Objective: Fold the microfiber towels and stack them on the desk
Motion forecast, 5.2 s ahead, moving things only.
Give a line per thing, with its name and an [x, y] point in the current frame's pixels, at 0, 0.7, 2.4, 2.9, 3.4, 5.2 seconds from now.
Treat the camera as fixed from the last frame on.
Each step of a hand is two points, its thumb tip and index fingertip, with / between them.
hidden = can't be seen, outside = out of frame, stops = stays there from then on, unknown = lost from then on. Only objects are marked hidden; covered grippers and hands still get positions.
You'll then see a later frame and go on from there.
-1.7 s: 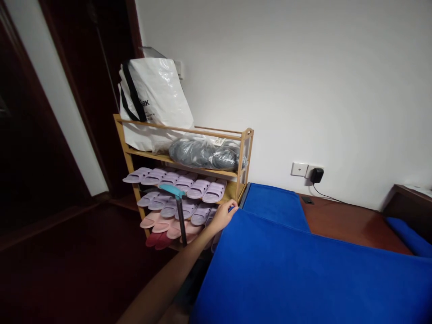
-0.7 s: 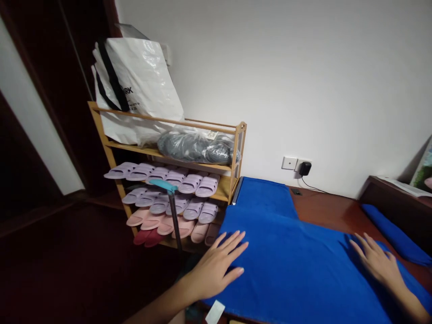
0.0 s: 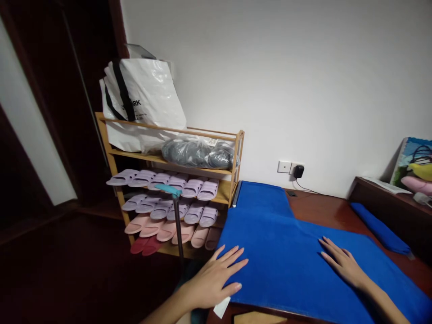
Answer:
blue microfiber towel: [304, 263] [309, 263] [304, 262] [335, 254] [349, 221] [310, 213]
left hand: [240, 287]/[251, 262] [238, 286]/[249, 260] [305, 217]/[302, 217] [308, 172]/[302, 171] [293, 158]/[294, 151] [249, 150]/[240, 154]
right hand: [324, 253]/[320, 237] [300, 242]/[302, 227] unknown

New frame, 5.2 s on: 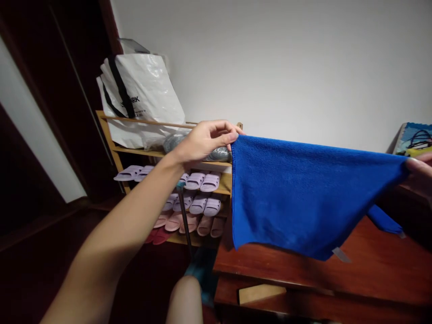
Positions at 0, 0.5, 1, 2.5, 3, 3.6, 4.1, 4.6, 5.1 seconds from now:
blue microfiber towel: [300, 193] [289, 238] [265, 233] [271, 279] [282, 275] [275, 236] [266, 245] [269, 247] [266, 235]
stack of folded blue towels: [259, 188] [259, 188] [259, 188] [268, 226] [262, 218] hidden hidden hidden hidden
left hand: [243, 137]/[235, 142] [236, 161]/[232, 163] [244, 198]/[241, 193] [222, 246]/[228, 248] [192, 227]/[190, 231] [234, 169]/[233, 174] [248, 197]/[248, 189] [257, 206]/[253, 197] [251, 271]/[258, 241]

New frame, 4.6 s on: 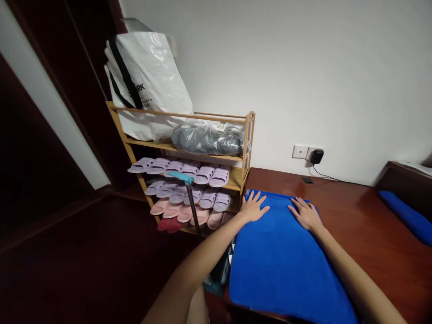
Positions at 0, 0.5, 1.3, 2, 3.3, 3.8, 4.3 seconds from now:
blue microfiber towel: [283, 254] [283, 245] [275, 196] [274, 191] stops
blue microfiber towel: [408, 217] [408, 217] [408, 217] [408, 217] [408, 217] [416, 222] [410, 233]
left hand: [270, 206]/[265, 195] [265, 287]/[273, 250] [270, 205]/[267, 196] [272, 193]/[265, 185] [271, 193]/[268, 184] [282, 206]/[281, 193] [283, 212]/[280, 198]
right hand: [290, 206]/[291, 198] [292, 278]/[288, 246] [280, 209]/[278, 197] [283, 185]/[288, 184] unknown

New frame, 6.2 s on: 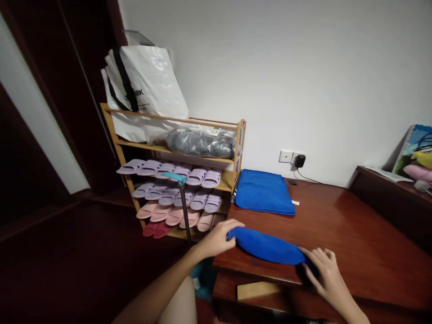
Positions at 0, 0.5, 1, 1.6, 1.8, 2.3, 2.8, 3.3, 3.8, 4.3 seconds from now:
blue microfiber towel: [267, 246] [277, 247] [273, 240] [285, 251] [287, 252] [287, 248] [282, 254] [275, 253] [289, 256] [312, 255]
left hand: [231, 239]/[246, 228] [254, 201]/[255, 195] [270, 259]/[269, 229] [267, 255]/[270, 231] [285, 253]/[288, 236] [285, 262]/[282, 256] [259, 281]/[259, 265] [230, 274]/[237, 270] [238, 268]/[255, 260] [253, 266]/[258, 263]
right hand: [305, 268]/[299, 251] [303, 262]/[298, 250] [273, 242]/[273, 238] [308, 247]/[312, 251] [305, 234]/[301, 224] [285, 251]/[279, 233] [283, 255]/[277, 235] [285, 257]/[279, 236] [315, 267]/[309, 245] [348, 269]/[339, 251]

